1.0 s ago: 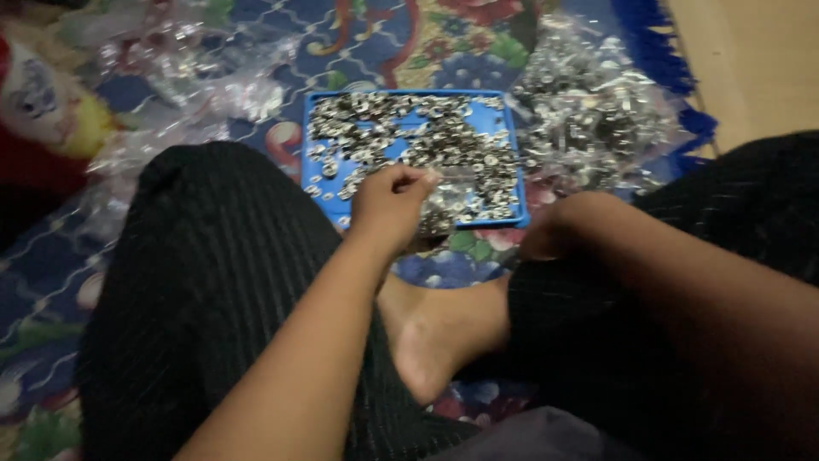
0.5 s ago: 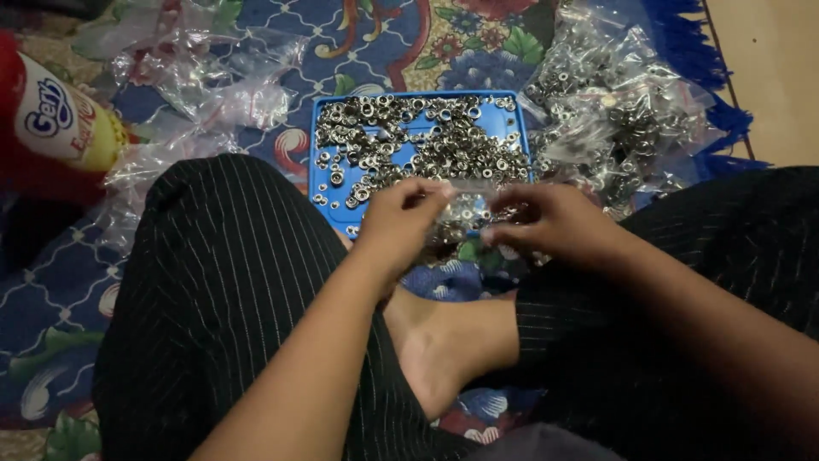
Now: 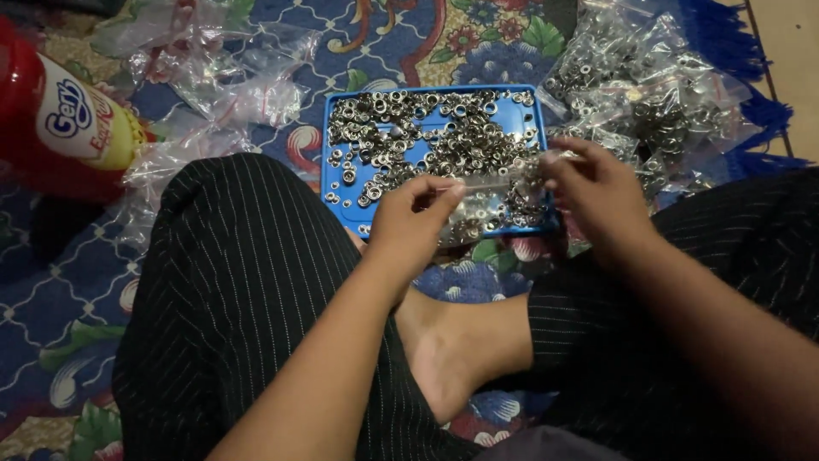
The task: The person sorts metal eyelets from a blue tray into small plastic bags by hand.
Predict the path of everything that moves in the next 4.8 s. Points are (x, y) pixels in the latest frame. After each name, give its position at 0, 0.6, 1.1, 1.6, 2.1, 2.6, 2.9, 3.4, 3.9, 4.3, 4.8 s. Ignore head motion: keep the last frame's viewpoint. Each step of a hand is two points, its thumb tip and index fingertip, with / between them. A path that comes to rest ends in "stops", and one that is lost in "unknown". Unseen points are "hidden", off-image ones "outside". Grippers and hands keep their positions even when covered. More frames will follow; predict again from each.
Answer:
small clear plastic bag of metal eyelets: (476, 209) (432, 182) (413, 175) (416, 179) (429, 174) (493, 221) (494, 226) (496, 236) (639, 88) (630, 107) (630, 107)
left hand: (463, 197)/(462, 191) (411, 165)/(416, 163) (394, 161)/(399, 154) (394, 167)/(400, 161) (407, 168)/(413, 161) (484, 193)/(484, 190) (483, 200)/(484, 198) (487, 214)/(486, 208) (464, 180)/(460, 173) (506, 261)/(499, 243) (521, 297)/(492, 311)
right hand: (542, 165)/(548, 142) (586, 162)/(587, 159) (699, 126)/(704, 123) (614, 164)/(623, 154) (583, 210)/(600, 215) (523, 197)/(526, 186) (526, 199)/(527, 194) (515, 210)/(514, 207) (627, 144)/(656, 111) (565, 205)/(548, 196) (549, 252)/(565, 255)

